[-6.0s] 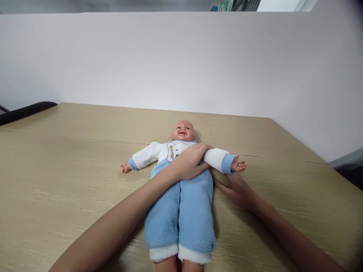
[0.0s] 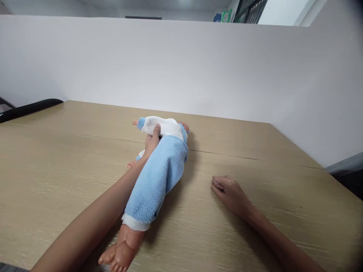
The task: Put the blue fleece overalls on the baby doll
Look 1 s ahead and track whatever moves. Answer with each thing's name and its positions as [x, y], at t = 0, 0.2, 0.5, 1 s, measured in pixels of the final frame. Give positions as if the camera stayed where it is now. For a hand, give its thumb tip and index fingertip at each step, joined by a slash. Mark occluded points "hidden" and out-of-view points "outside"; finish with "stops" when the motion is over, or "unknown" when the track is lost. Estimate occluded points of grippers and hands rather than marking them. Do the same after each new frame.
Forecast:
baby doll in white outfit: hidden [172, 157] [175, 159] [187, 167]
blue fleece overalls: hidden [166, 178] [170, 181] [187, 191]
right hand: [216, 186]/[224, 190] [217, 186]/[224, 190] [215, 186]/[223, 190] [230, 165]/[220, 167]

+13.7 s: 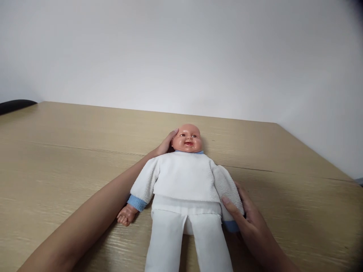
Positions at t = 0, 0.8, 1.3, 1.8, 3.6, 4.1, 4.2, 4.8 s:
baby doll in white outfit: [186, 209] [186, 208] [186, 208] [186, 208] [182, 216] stops
left hand: [179, 129]/[191, 135] [180, 129]/[194, 137] [180, 130]/[193, 138] [180, 129]/[193, 137] outside outside outside unknown

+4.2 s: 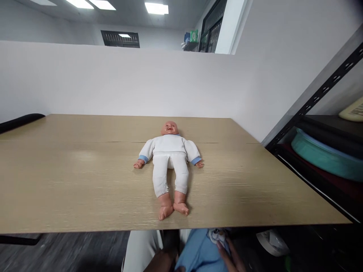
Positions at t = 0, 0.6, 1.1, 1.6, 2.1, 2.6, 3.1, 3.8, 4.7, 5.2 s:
blue fleece overalls: [203, 252] [181, 179] [178, 141] [177, 140] [175, 146] [174, 147] [169, 140] [177, 147] [176, 149] [178, 146]
left hand: [190, 267]/[189, 251] [167, 174]/[172, 155] [176, 122]/[176, 116] [178, 116]/[176, 115] [162, 111]/[167, 111] [169, 114]/[170, 108] [175, 115]/[173, 106] [171, 114]/[174, 117] [170, 140]/[175, 135] [169, 144]/[176, 135]

